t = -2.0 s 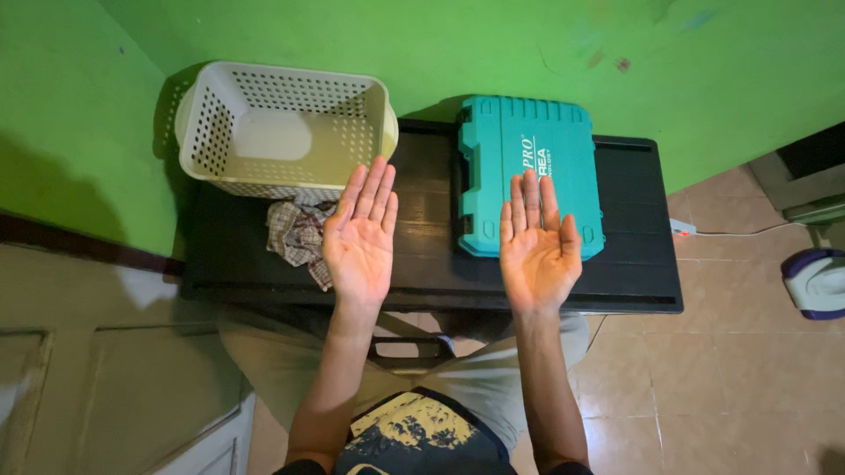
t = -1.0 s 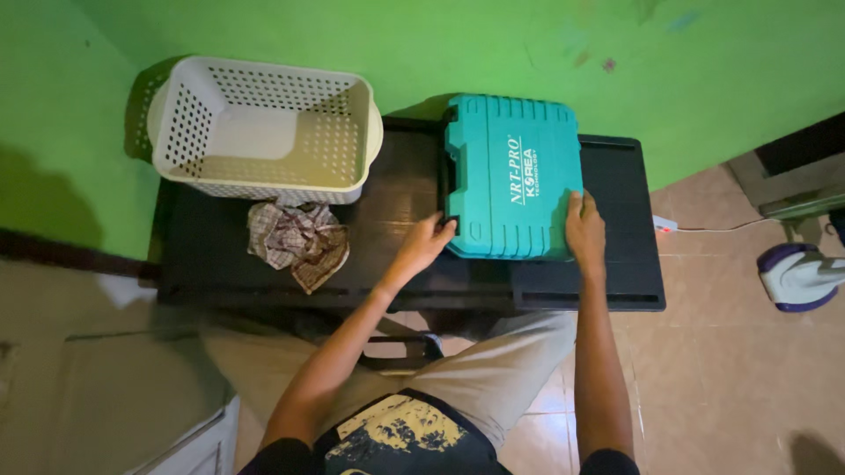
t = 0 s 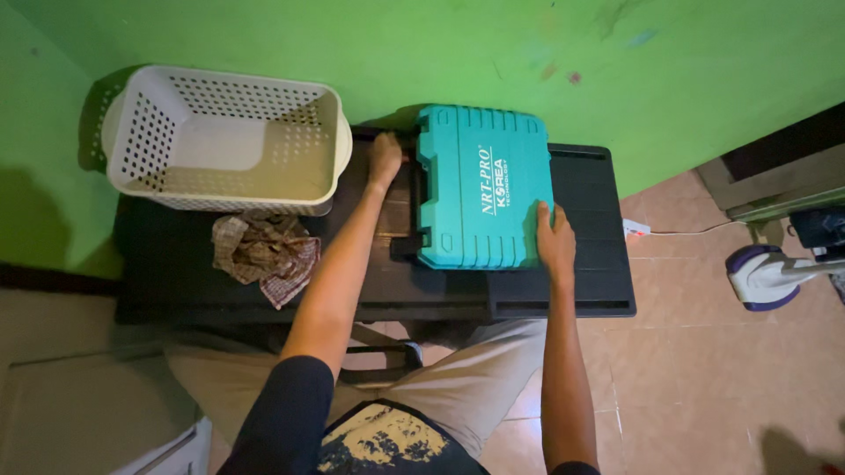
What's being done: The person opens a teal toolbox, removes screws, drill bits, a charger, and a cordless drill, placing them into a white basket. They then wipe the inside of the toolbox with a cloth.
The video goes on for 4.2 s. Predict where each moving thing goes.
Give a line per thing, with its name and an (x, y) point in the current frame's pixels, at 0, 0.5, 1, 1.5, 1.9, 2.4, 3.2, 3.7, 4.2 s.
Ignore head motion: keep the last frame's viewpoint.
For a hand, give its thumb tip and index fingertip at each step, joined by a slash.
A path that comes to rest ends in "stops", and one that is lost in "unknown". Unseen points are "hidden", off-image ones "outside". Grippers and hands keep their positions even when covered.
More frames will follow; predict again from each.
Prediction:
teal toolbox: (483, 187) (478, 191) (481, 187) (512, 186) (538, 197) (521, 202) (507, 201) (518, 202) (514, 201)
left hand: (396, 128)/(401, 140) (412, 233)/(416, 201) (429, 220)/(433, 186) (545, 208)/(546, 166) (444, 248)/(439, 212) (432, 244)/(433, 214) (405, 244)/(404, 218) (413, 266)/(397, 240) (413, 277)/(395, 240)
right hand: (543, 204)/(552, 202) (537, 207)/(536, 210) (544, 211)/(539, 206) (548, 239)/(591, 220) (640, 249)/(647, 241) (609, 260)/(589, 249) (601, 258)/(567, 276) (583, 242)/(573, 275) (518, 188)/(527, 199)

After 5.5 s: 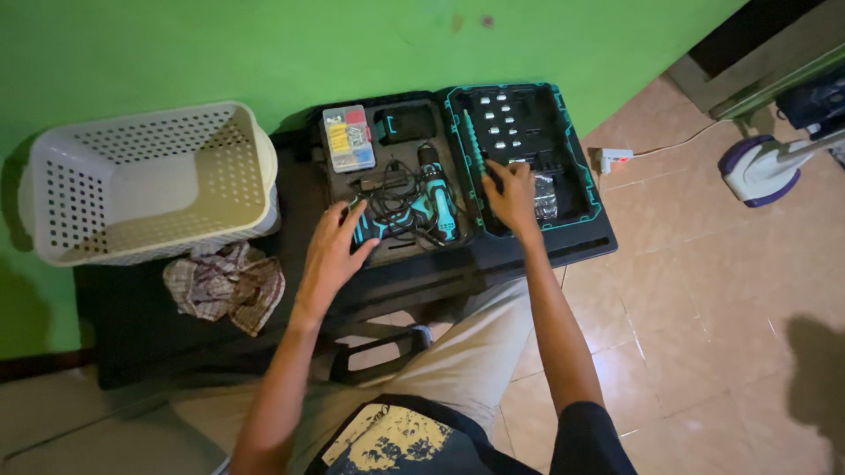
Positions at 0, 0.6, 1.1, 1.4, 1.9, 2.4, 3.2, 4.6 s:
small clear compartment box: (349, 139) (349, 139) (349, 139) (349, 139) (349, 139) (353, 124) (325, 221) (74, 199)
left hand: (376, 242)/(361, 201) (386, 233)/(372, 208) (388, 233)/(372, 210) (386, 234)/(371, 211) (388, 194)/(369, 178) (382, 137)/(331, 96) (353, 221)/(317, 179) (151, 188)/(149, 141)
right hand: (486, 180)/(490, 164) (456, 161)/(467, 146) (549, 143)/(550, 139) (547, 179)/(550, 176) (513, 153)/(517, 145) (477, 177)/(480, 162) (383, 241)/(396, 225) (191, 202)/(153, 123)

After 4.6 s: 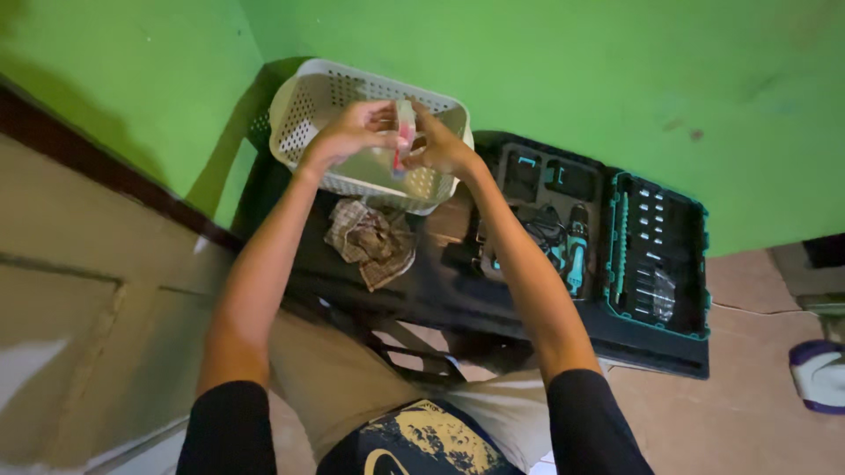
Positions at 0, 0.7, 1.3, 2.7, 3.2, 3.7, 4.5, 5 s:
left hand: (402, 145)/(411, 108) (390, 160)/(396, 119) (385, 163)/(400, 121) (391, 151)/(398, 124) (375, 122)/(386, 118) (391, 139)/(395, 118) (377, 139)/(385, 117) (380, 134)/(382, 117)
right hand: (401, 167)/(411, 94) (405, 172)/(400, 116) (433, 159)/(416, 118) (435, 130)/(433, 104) (426, 125)/(420, 113) (429, 138)/(405, 121) (430, 122)/(422, 113) (409, 147)/(411, 127)

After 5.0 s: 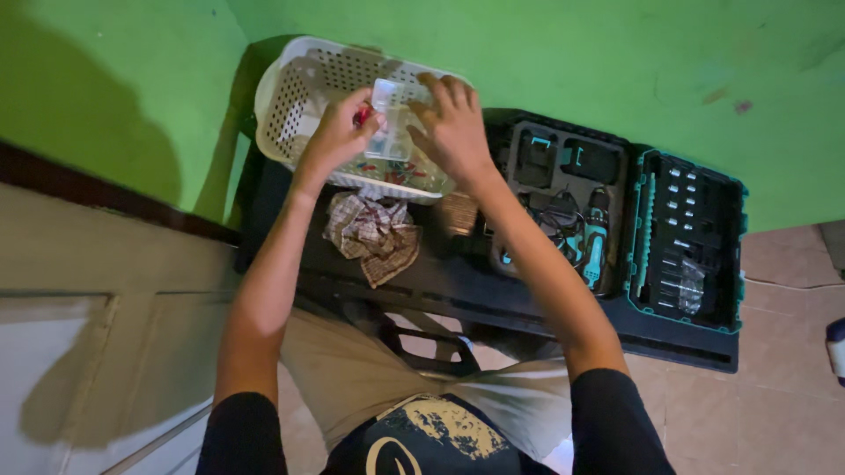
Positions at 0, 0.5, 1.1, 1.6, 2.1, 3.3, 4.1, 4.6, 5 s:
small clear compartment box: (393, 119) (398, 122) (392, 112) (402, 107) (416, 190) (309, 246) (359, 239) (393, 235) (407, 237)
checkered cloth: (372, 236) (372, 236) (372, 236) (372, 236) (372, 236) (388, 242) (366, 239) (313, 218) (327, 226)
left hand: (384, 119)/(386, 99) (387, 124)/(386, 107) (367, 121)/(373, 100) (377, 136)/(369, 112) (402, 232)/(390, 192) (302, 228)/(311, 226) (364, 246)/(355, 213) (333, 227)/(326, 209) (356, 240)/(339, 213)
right hand: (416, 131)/(418, 110) (417, 126)/(415, 110) (433, 115)/(418, 102) (439, 111)/(443, 80) (408, 230)/(434, 159) (402, 271)/(396, 253) (365, 265)/(367, 225) (402, 255)/(392, 231) (657, 275)/(657, 268)

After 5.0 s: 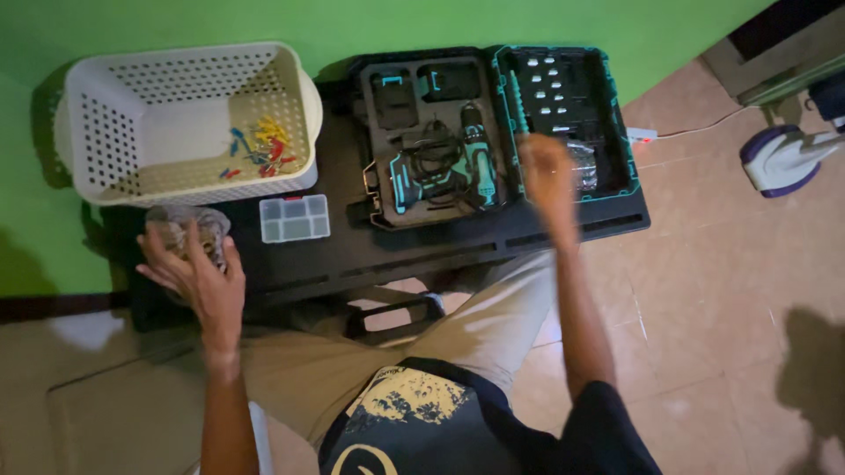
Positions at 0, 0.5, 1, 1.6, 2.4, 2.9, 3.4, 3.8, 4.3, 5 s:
small clear plastic bag: (581, 166) (586, 163) (597, 157) (543, 141) (389, 226) (390, 241) (395, 244) (382, 266) (384, 261) (392, 263)
left hand: (228, 242)/(194, 222) (322, 246)/(308, 214) (319, 245)/(303, 214) (445, 180)/(440, 143) (389, 212)/(392, 198) (379, 239)/(389, 207) (378, 249)/(385, 247) (372, 238)/(373, 241) (372, 238)/(374, 237) (392, 241)/(382, 239)
right hand: (528, 155)/(528, 148) (590, 146)/(596, 153) (615, 139)/(622, 145) (577, 122)/(580, 124) (411, 203)/(398, 195) (414, 210)/(400, 205) (397, 228)/(395, 224) (389, 231)/(390, 228) (398, 232)/(396, 229) (408, 235)/(396, 236)

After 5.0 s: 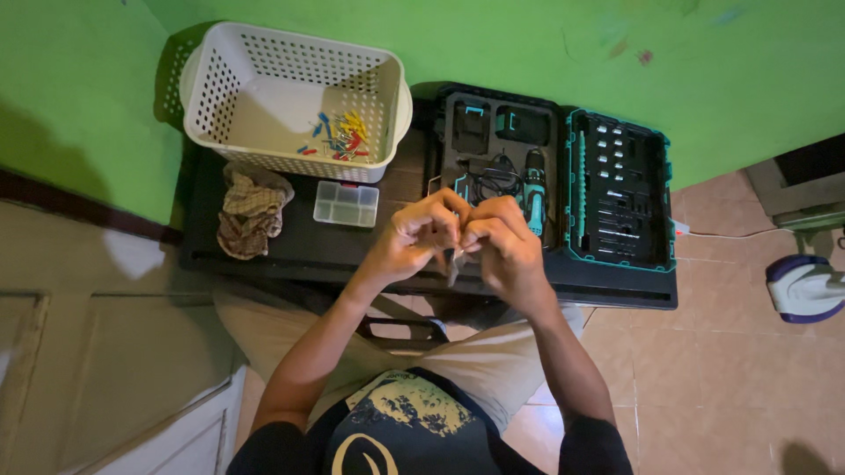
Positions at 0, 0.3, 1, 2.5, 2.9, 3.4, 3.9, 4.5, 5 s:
small clear plastic bag: (456, 260) (449, 238) (384, 119) (355, 112) (357, 114) (355, 98) (371, 103) (394, 191) (417, 232)
left hand: (462, 240)/(454, 235) (447, 229)/(441, 225) (361, 100)/(363, 84) (336, 114)/(339, 116) (340, 118)/(344, 126) (361, 106)/(365, 102) (357, 113)/(354, 115) (383, 179)/(373, 146) (414, 223)/(408, 213)
right hand: (475, 239)/(471, 235) (485, 240)/(482, 237) (395, 194)/(401, 138) (358, 92)/(361, 90) (367, 93)/(365, 86) (360, 85)/(358, 78) (398, 74)/(394, 61) (418, 191)/(416, 179) (425, 214)/(421, 211)

